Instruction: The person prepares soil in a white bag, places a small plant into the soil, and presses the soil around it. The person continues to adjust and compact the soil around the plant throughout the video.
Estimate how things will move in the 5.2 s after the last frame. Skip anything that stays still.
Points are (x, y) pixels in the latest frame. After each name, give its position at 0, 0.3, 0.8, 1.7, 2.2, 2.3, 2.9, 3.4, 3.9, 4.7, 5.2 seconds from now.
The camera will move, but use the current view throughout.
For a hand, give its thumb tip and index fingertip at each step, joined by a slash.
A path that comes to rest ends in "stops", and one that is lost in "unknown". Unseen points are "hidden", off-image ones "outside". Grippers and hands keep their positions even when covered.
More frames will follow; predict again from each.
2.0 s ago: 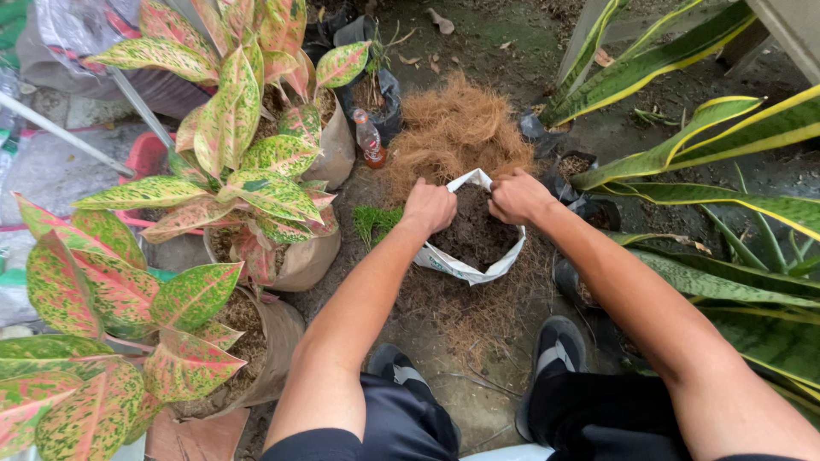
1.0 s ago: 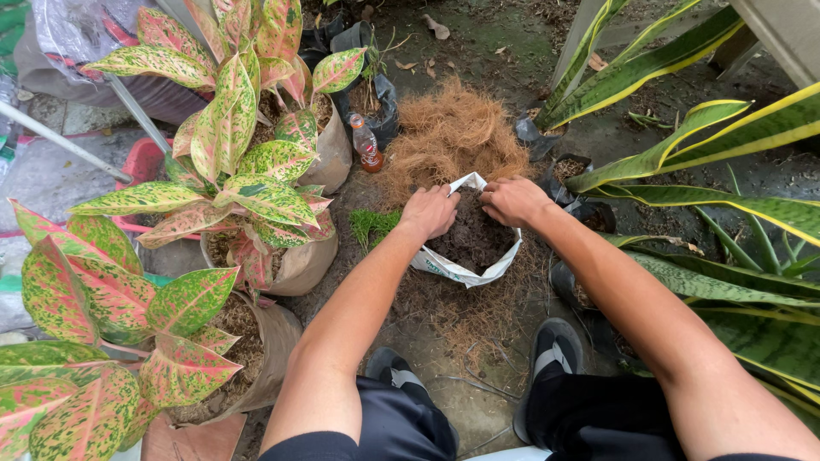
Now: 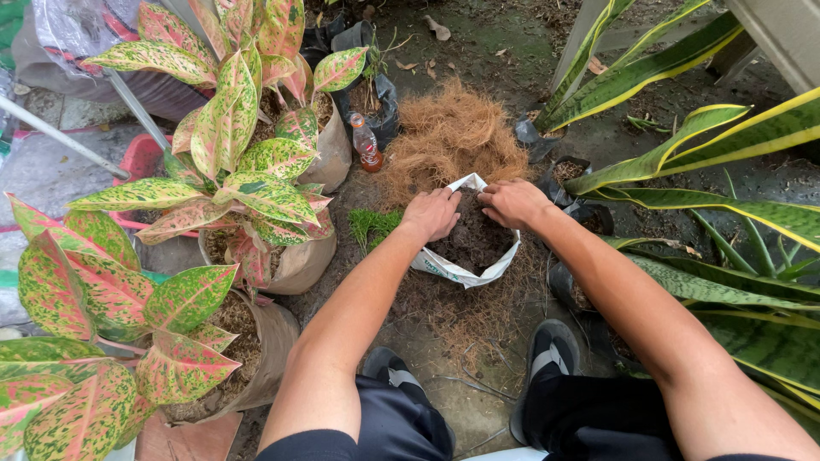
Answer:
left hand: (456, 214)/(454, 194) (457, 215)/(455, 195) (456, 215)/(454, 197) (480, 250)/(475, 206) (470, 252)/(477, 210) (467, 251)/(478, 206) (470, 239)/(474, 219) (458, 210)/(470, 191) (459, 211)/(464, 198) (464, 208)/(466, 190) (462, 252)/(457, 206)
right hand: (487, 213)/(484, 197) (486, 213)/(484, 197) (486, 211)/(483, 197) (498, 215)/(492, 204) (481, 232)/(483, 205) (482, 238)/(484, 209) (489, 227)/(484, 216) (486, 219)/(483, 208) (481, 218)/(480, 206) (481, 221)/(479, 203) (481, 230)/(470, 199)

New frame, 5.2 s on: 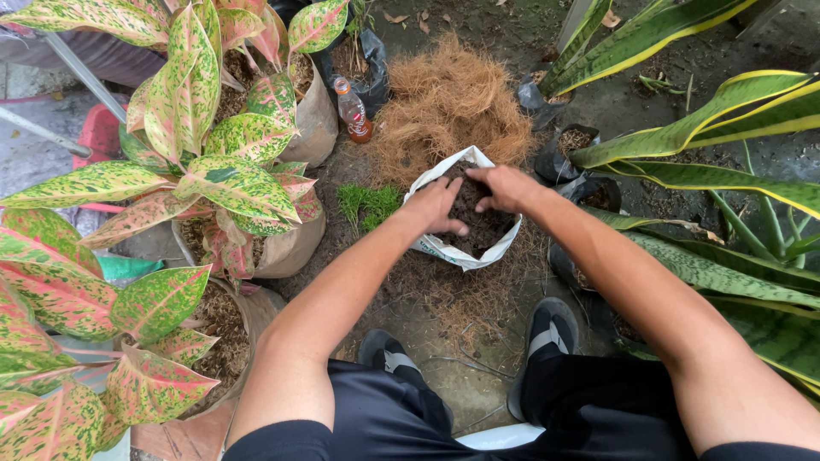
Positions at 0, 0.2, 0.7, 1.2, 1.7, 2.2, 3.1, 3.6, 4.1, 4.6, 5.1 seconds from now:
left hand: (459, 235)/(454, 184) (453, 222)/(458, 192) (460, 197)/(465, 178) (455, 194)/(457, 187) (453, 198)/(457, 193) (462, 204)/(464, 190) (460, 188)/(453, 176) (462, 185)/(468, 176) (458, 179)/(461, 173) (460, 192)/(454, 170) (455, 168)/(449, 169)
right hand: (480, 210)/(468, 176) (481, 212)/(472, 188) (484, 191)/(480, 178) (488, 194)/(474, 180) (486, 188)/(476, 175) (485, 204)/(478, 187) (483, 196)/(479, 186) (486, 196)/(479, 184) (483, 197)/(478, 188) (478, 176)/(478, 173) (482, 206)/(493, 182)

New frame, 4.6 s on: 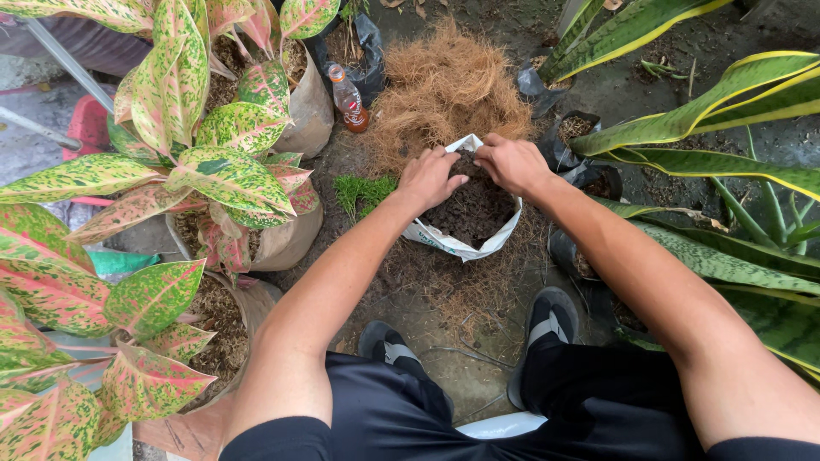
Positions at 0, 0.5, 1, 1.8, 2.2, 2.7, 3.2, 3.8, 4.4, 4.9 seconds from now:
left hand: (462, 182)/(455, 158) (456, 156)/(450, 157) (453, 170)/(455, 154) (460, 167)/(464, 159) (461, 164)/(458, 162) (440, 156)/(448, 147) (450, 165)/(456, 164) (452, 137)/(457, 129) (474, 163)/(474, 155) (466, 145)/(466, 141)
right hand: (481, 165)/(480, 161) (485, 196)/(496, 171) (491, 160)/(487, 156) (480, 156)/(480, 152) (477, 155)/(476, 151) (491, 182)/(480, 174) (487, 161)/(488, 160) (485, 153)/(485, 151) (479, 149)/(477, 144) (473, 163)/(471, 155)

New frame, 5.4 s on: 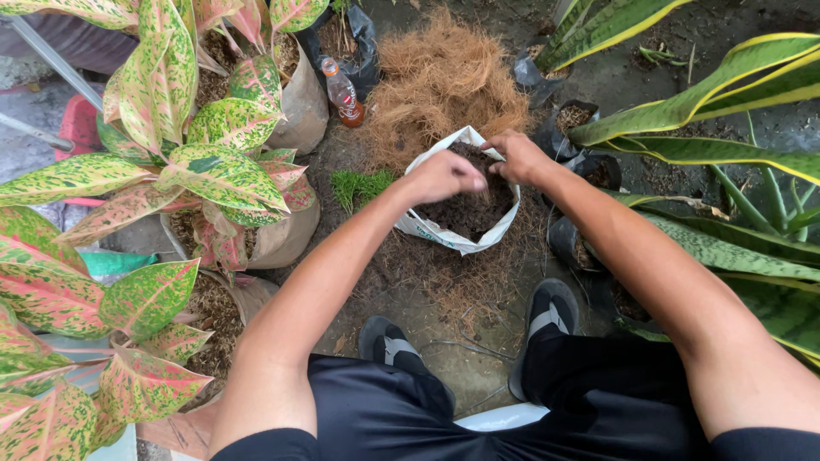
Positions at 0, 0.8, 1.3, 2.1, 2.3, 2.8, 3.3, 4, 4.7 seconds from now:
left hand: (480, 187)/(482, 184) (459, 192)/(461, 185) (455, 196)/(463, 174) (452, 213)/(466, 202) (462, 201)/(467, 185) (425, 180)/(426, 182) (452, 173)/(449, 162) (468, 197)/(474, 171) (455, 154)/(457, 149)
right hand: (491, 174)/(482, 149) (489, 180)/(480, 158) (488, 204)/(479, 170) (499, 190)/(490, 164) (499, 190)/(490, 164) (495, 185)/(489, 167) stops

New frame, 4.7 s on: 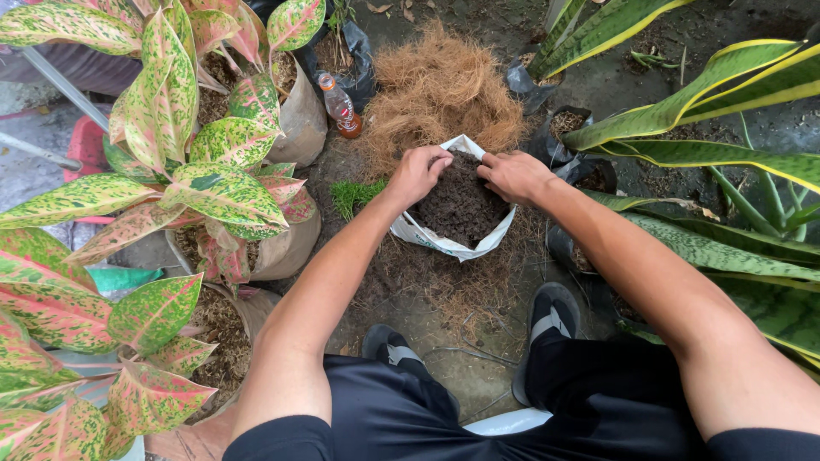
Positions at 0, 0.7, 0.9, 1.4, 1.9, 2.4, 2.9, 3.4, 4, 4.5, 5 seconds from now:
left hand: (446, 162)/(449, 158) (452, 189)/(450, 178) (446, 174)/(450, 168) (458, 187)/(450, 173) (447, 155)/(450, 151) (445, 191)/(458, 190) (452, 178)/(452, 176) (443, 219)/(447, 205) (444, 189)/(447, 182) (439, 165)/(438, 164) (459, 191)/(456, 184)

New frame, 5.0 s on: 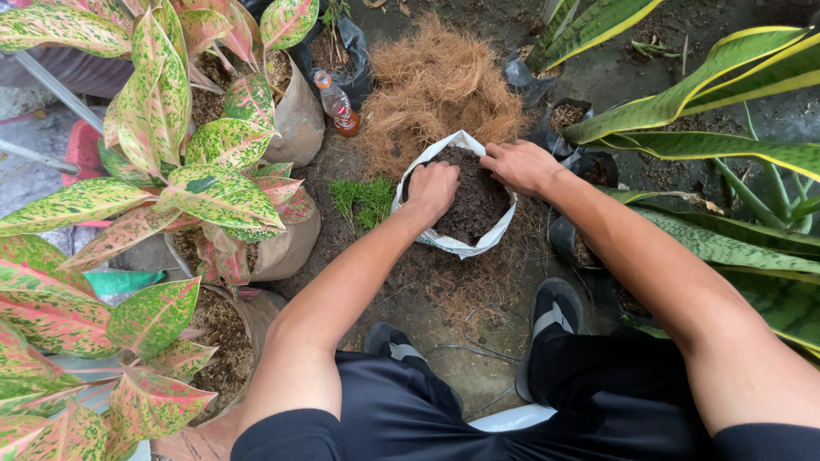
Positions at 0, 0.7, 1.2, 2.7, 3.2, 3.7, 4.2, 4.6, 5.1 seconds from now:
left hand: (457, 185)/(454, 178) (446, 157)/(447, 152) (454, 157)/(457, 156) (424, 162)/(426, 161) (441, 164)/(446, 160) (444, 165)/(452, 160) (471, 168)/(476, 163) (477, 194)/(484, 193) (494, 247)/(497, 244)
right hand: (496, 178)/(490, 165) (495, 184)/(494, 179) (465, 179)/(469, 161) (474, 179)/(461, 162) (472, 165)/(464, 154) (479, 162)/(473, 148) (475, 159)/(473, 147) (475, 138)/(479, 148) (471, 145)/(480, 154)

